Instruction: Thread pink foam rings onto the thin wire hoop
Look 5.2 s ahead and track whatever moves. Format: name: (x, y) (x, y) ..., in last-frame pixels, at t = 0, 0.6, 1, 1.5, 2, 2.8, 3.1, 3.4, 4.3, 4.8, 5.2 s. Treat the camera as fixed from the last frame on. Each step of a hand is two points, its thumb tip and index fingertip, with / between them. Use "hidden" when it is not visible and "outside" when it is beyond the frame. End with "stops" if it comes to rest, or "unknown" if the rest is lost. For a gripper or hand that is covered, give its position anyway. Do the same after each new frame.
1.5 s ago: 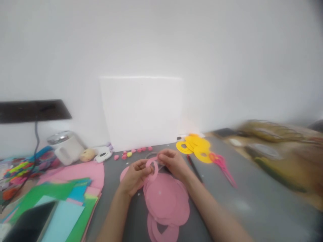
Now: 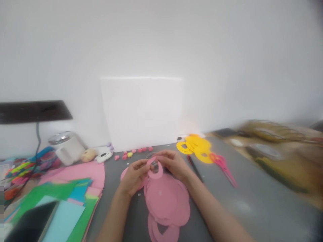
left hand: (151, 165)/(153, 163) (152, 166)/(153, 163) (152, 167)/(153, 164) (153, 166)/(154, 163) (154, 169)/(156, 165) (153, 167)/(154, 165) (154, 168)/(155, 166) (151, 164)/(156, 169) (155, 167)/(157, 165) (155, 167)/(155, 167) (154, 165)/(153, 163)
right hand: (159, 158)/(157, 156) (159, 158)/(158, 156) (159, 158)/(159, 157) (159, 159)/(157, 157) (157, 162)/(159, 160) (159, 161)/(157, 158) (158, 163)/(159, 160) (157, 163)/(159, 161) (158, 162)/(158, 160) (157, 163)/(155, 162) (156, 164)/(157, 161)

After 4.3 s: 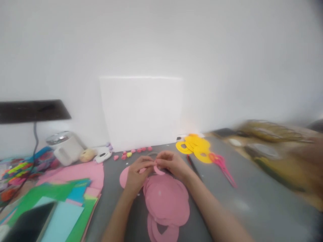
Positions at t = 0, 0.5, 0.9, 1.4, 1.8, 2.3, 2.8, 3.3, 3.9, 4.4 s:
pink spiral strip: (157, 167) (157, 165) (156, 163) (153, 161) (154, 162) (151, 160) (154, 161) (156, 162) (158, 162) (155, 161)
left hand: (155, 167)/(156, 165) (155, 167)/(155, 167) (154, 165)/(153, 163) (152, 163)/(151, 163) (153, 165)/(155, 165) (150, 163)/(150, 163) (153, 165)/(154, 164) (154, 165)/(156, 167) (153, 164)/(154, 166) (153, 164)/(153, 166)

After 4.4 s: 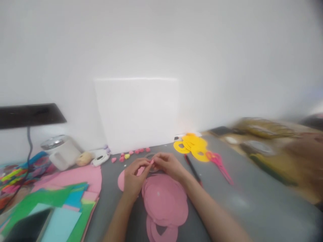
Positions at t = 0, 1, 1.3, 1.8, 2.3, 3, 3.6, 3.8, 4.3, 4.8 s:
left hand: (150, 165)/(150, 168) (153, 168)/(154, 168) (153, 168)/(154, 168) (150, 165)/(150, 168) (151, 165)/(153, 167) (150, 165)/(154, 167) (150, 165)/(151, 157) (152, 166)/(152, 158) (151, 165)/(152, 163) (150, 164)/(152, 165)
right hand: (155, 159)/(153, 163) (155, 162)/(154, 164) (154, 163)/(153, 164) (154, 169)/(150, 163) (154, 163)/(152, 163) stops

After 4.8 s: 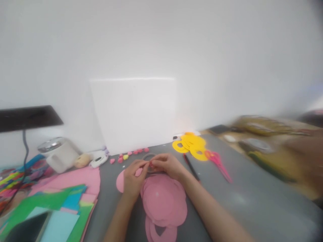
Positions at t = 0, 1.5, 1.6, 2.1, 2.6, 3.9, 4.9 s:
left hand: (148, 165)/(150, 166) (146, 166)/(146, 172) (146, 167)/(146, 172) (146, 167)/(146, 172) (145, 166)/(146, 172) (146, 166)/(147, 171) (150, 165)/(150, 161)
right hand: (152, 162)/(151, 162) (147, 167)/(147, 164) (147, 166)/(147, 165) (147, 166)/(146, 163) (148, 164)/(146, 161) (149, 165)/(146, 163) (150, 163)/(149, 159)

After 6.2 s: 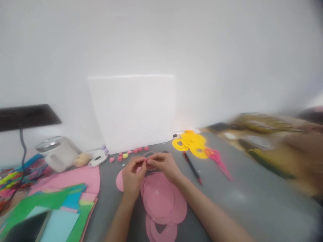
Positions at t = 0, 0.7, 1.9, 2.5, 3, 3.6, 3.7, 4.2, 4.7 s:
pink spiral strip: (146, 161) (147, 160) (144, 160) (144, 159) (143, 160) (139, 159) (138, 159) (131, 158) (129, 156)
thin white tape ring: (151, 161) (151, 161) (152, 162) (152, 162) (150, 159) (145, 157) (145, 157) (140, 153) (138, 153)
black-handled scissors: (176, 152) (176, 152) (176, 152) (176, 152) (176, 152) (176, 152) (176, 152) (174, 155) (170, 156)
left hand: (146, 162)/(146, 160) (145, 163)/(148, 161) (142, 163)/(144, 159) (142, 163)/(144, 159) (141, 162)/(143, 158) (139, 159)/(139, 157) (138, 159)/(138, 157) (132, 158)/(132, 155) (130, 157)/(130, 155)
right hand: (148, 162)/(148, 162) (149, 161)/(148, 162) (167, 163)/(155, 157) (166, 166)/(156, 168) (156, 160)/(150, 160) (152, 158)/(148, 153) (156, 152)/(150, 151) (175, 165)/(169, 159) (176, 163)/(171, 159)

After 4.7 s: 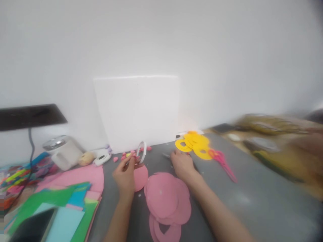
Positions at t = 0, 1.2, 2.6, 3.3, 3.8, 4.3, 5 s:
pink spiral strip: (133, 156) (134, 155) (136, 156) (135, 157) (137, 160) (143, 162) (146, 160)
thin white tape ring: (141, 153) (141, 152) (144, 153) (140, 154) (141, 156) (147, 162) (149, 167)
black-handled scissors: (173, 157) (156, 157) (160, 154) (161, 157) (168, 164) (169, 167) (171, 170)
left hand: (134, 157)/(134, 155) (134, 157)/(133, 155) (137, 158)/(136, 156) (135, 158)/(136, 157) (137, 159)/(137, 157) (142, 163)/(144, 159) (146, 161)/(147, 158)
right hand: (179, 163)/(174, 159) (160, 160)/(150, 150) (165, 160)/(158, 150) (161, 164)/(160, 152) (173, 168)/(165, 159) unknown

